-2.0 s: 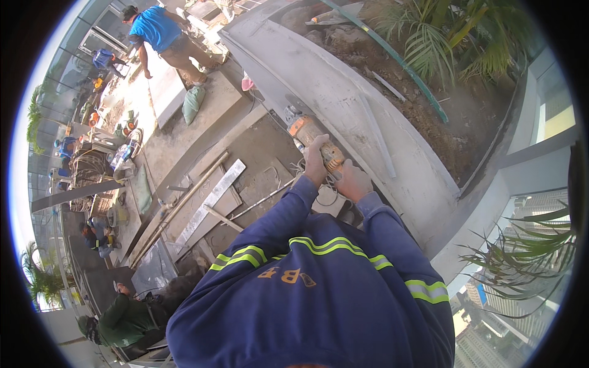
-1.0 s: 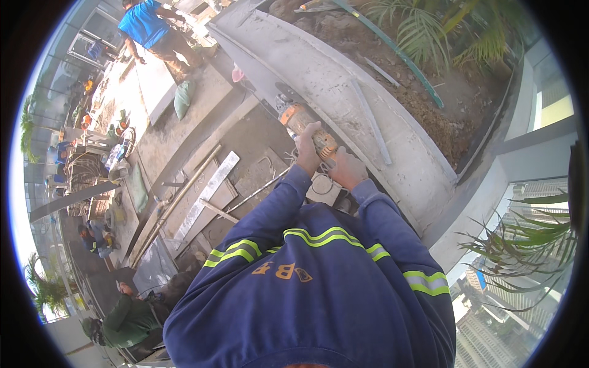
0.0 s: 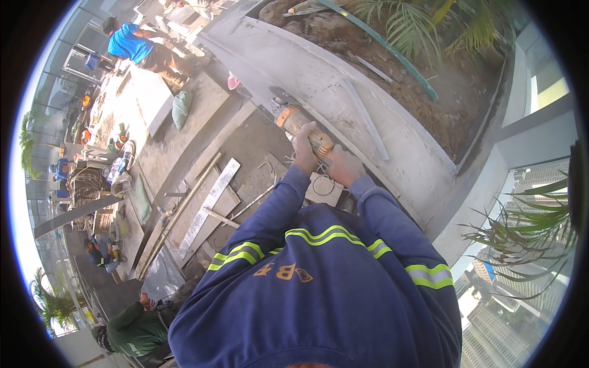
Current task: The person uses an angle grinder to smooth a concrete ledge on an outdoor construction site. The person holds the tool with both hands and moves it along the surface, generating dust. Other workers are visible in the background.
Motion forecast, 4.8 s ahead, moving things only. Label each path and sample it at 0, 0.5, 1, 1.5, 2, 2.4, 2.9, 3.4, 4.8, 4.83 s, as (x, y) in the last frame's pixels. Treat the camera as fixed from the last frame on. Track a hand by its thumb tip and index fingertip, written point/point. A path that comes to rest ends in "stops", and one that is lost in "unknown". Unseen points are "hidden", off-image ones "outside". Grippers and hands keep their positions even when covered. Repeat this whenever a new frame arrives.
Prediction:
orange angle grinder: (301, 126) (306, 134) (302, 127) (305, 136) (302, 129) (305, 135) (304, 129) (307, 136) (309, 142) (309, 142)
left hand: (312, 124)/(313, 125) (318, 133)/(319, 133) (313, 125)/(315, 127) (319, 134)/(320, 135) (314, 127)/(316, 128) (319, 134)/(321, 134) (316, 128)/(318, 130) (320, 136)/(321, 136) stops
right hand: (329, 168)/(338, 156) (336, 179)/(346, 168) (331, 169)/(339, 158) (338, 180)/(346, 169) (332, 171)/(341, 160) (334, 180)/(346, 168) (333, 173)/(342, 162) (335, 180)/(347, 169) (340, 186)/(351, 173) (340, 186)/(350, 173)

